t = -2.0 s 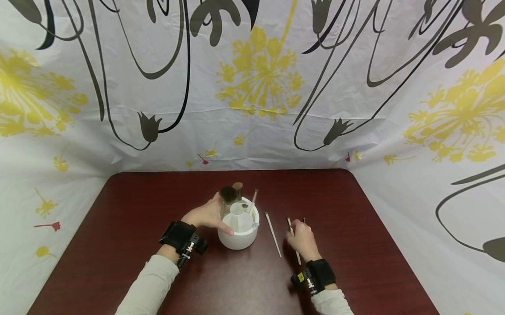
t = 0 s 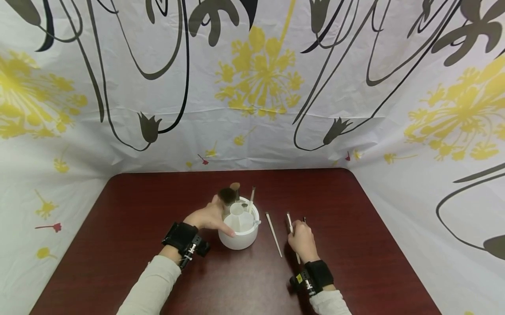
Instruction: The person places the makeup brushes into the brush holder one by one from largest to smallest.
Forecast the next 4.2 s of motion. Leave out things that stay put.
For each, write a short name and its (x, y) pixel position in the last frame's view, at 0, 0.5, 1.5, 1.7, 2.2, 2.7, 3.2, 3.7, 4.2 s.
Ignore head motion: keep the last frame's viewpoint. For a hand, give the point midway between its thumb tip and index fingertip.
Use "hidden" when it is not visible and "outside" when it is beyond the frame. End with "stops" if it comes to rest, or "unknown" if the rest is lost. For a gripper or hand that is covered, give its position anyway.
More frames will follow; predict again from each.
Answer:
thin white makeup brush with small tip: (294, 238) (291, 232) (283, 223) (281, 222) (277, 219) (268, 214) (260, 210) (254, 210) (251, 212)
right hand: (295, 232) (294, 225) (287, 218) (285, 217) (281, 213) (273, 209) (264, 208) (259, 207) (256, 208)

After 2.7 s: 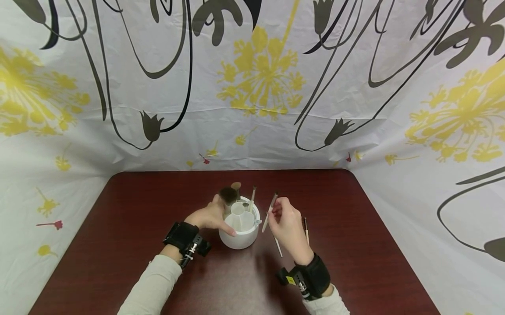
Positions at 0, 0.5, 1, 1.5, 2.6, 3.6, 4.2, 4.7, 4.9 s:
thin white makeup brush with small tip: (269, 214) (261, 210) (256, 210) (253, 211) (248, 217) (242, 231) stops
right hand: (274, 209) (266, 207) (261, 207) (258, 208) (251, 212) (267, 212) (286, 214) (298, 215) (304, 215)

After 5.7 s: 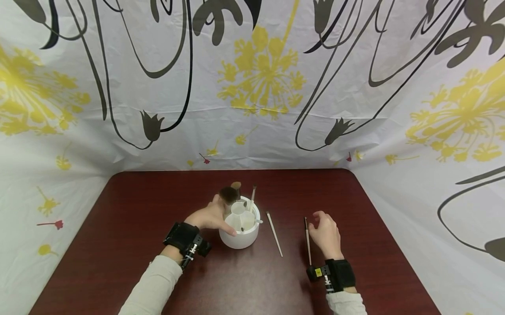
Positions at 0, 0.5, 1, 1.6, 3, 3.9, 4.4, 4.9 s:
thin makeup brush with dark tip: (308, 242) (308, 242) (308, 242) (308, 242) (308, 240) (311, 234) (309, 228) (306, 223)
right hand: (315, 221) (314, 227) (312, 230) (311, 234) (310, 237) (312, 230) (310, 222) (308, 218)

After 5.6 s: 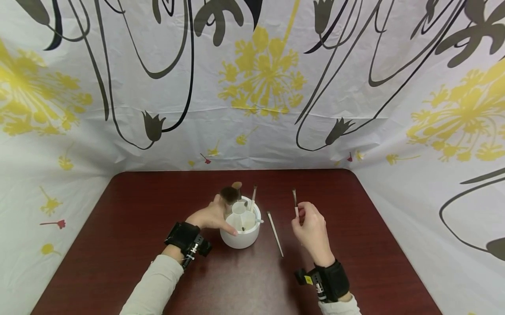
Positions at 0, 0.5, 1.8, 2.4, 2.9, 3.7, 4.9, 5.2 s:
thin makeup brush with dark tip: (297, 217) (290, 215) (265, 211) (261, 211) (257, 212) (252, 215) (242, 218) (242, 218)
right hand: (301, 213) (292, 212) (271, 210) (265, 211) (262, 210) (258, 208) (273, 206) (281, 208)

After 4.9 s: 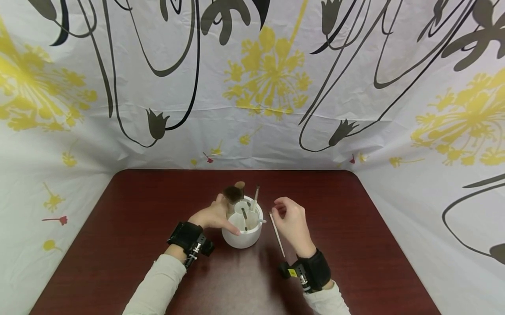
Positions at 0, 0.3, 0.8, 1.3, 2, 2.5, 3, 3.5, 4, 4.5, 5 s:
right hand: (277, 206) (284, 209) (285, 215) (284, 221) (281, 227) (279, 231) (279, 234) (280, 235) (280, 235) (281, 235) (281, 231)

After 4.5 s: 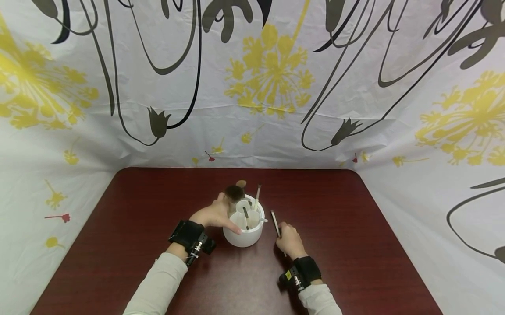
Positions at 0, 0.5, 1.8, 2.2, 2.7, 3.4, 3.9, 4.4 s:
thin white makeup brush with brown tip: (279, 233) (279, 229) (276, 212) (274, 209) (269, 205) (263, 207) (260, 208) (258, 211)
right hand: (283, 235) (283, 230) (280, 215) (277, 213) (272, 210) (267, 209) stops

